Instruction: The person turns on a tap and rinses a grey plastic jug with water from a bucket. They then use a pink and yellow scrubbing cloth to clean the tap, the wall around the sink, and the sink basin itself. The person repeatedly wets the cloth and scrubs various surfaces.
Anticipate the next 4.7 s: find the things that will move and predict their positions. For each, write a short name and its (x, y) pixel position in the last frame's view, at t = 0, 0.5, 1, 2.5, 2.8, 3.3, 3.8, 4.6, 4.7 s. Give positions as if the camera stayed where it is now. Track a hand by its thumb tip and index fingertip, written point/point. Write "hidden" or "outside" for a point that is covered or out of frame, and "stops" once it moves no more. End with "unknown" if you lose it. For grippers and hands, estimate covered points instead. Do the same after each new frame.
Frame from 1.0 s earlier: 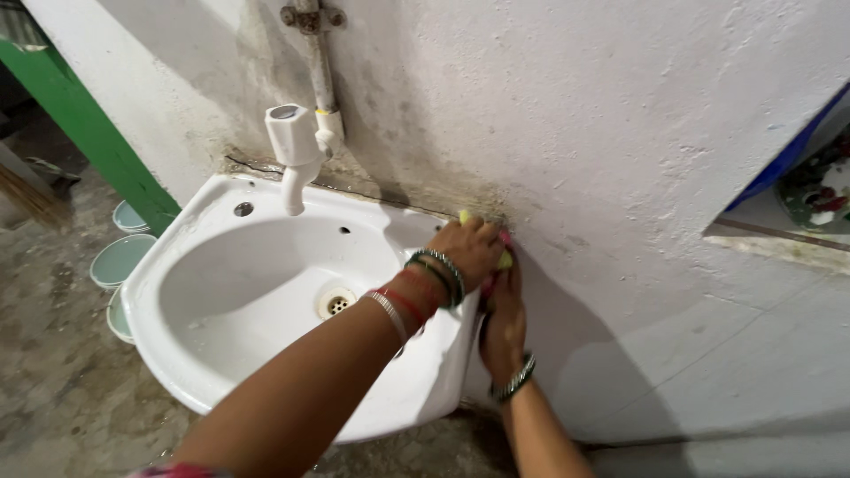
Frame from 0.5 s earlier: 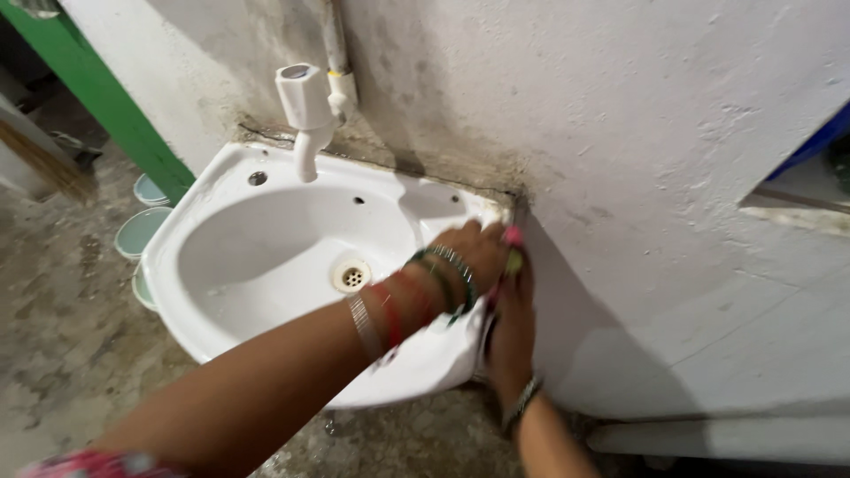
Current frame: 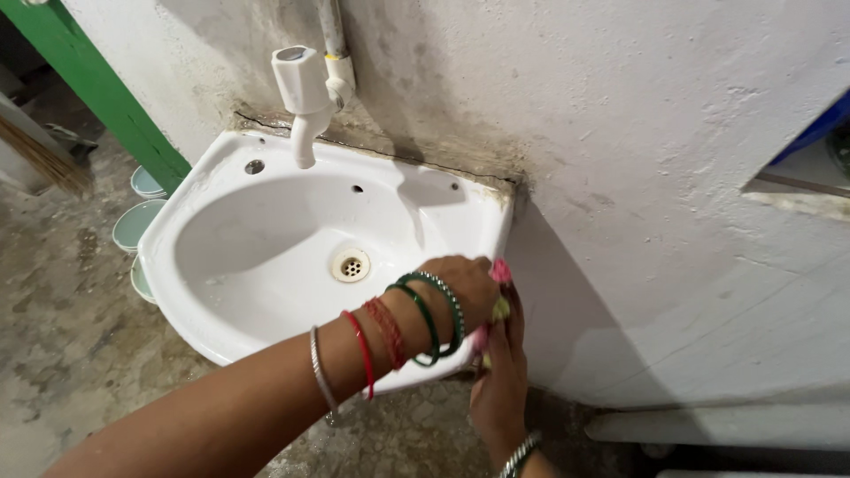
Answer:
pink and yellow scrubbing cloth: (497, 305) (491, 305) (446, 293) (478, 287) (492, 239) (474, 287) (501, 223) (504, 262) (491, 310)
left hand: (482, 304)/(476, 288) (474, 321)/(463, 307) (429, 323)/(423, 319) (473, 328)/(458, 287) (492, 273)/(465, 224) (478, 311)/(459, 269) (500, 240)/(494, 206) (492, 297)/(515, 258) (478, 340)/(478, 299)
right hand: (507, 313)/(505, 279) (498, 323)/(497, 287) (434, 298)/(433, 286) (495, 302)/(469, 284) (518, 247)/(486, 225) (489, 299)/(479, 287) (507, 243)/(497, 223) (506, 283)/(498, 283) (499, 323)/(495, 328)

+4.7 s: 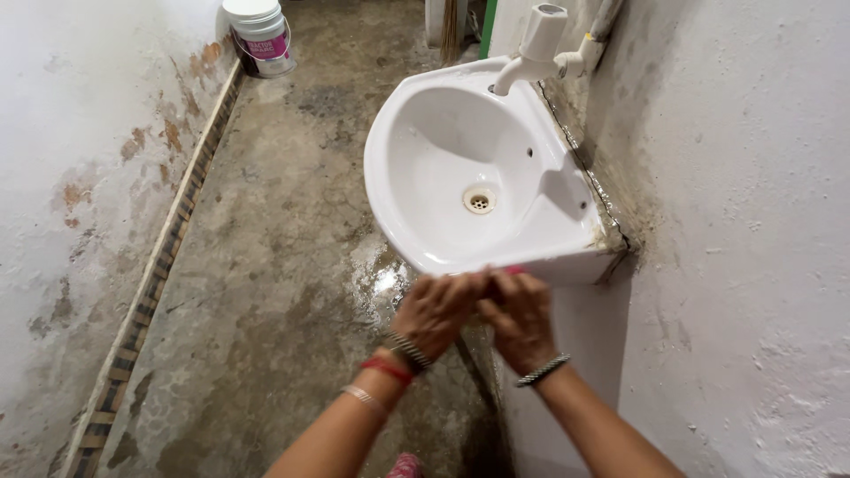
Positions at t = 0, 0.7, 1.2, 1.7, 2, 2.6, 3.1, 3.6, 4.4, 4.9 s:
pink and yellow scrubbing cloth: (489, 289) (512, 278) (588, 253) (522, 276) (548, 268) (573, 257) (492, 266) (469, 274) (438, 281) (526, 259)
left hand: (462, 298)/(486, 267) (477, 277)/(509, 251) (557, 274)/(578, 232) (488, 295)/(514, 257) (519, 283)/(540, 246) (540, 270)/(563, 227) (460, 287)/(479, 248) (441, 290)/(458, 256) (429, 297)/(428, 252) (498, 277)/(515, 235)
right hand: (484, 305)/(475, 299) (500, 290)/(505, 266) (574, 283)/(569, 258) (522, 288)/(513, 277) (533, 287)/(534, 274) (557, 282)/(557, 266) (481, 289)/(480, 292) (457, 299)/(458, 302) (440, 300)/(440, 304) (504, 281)/(520, 281)

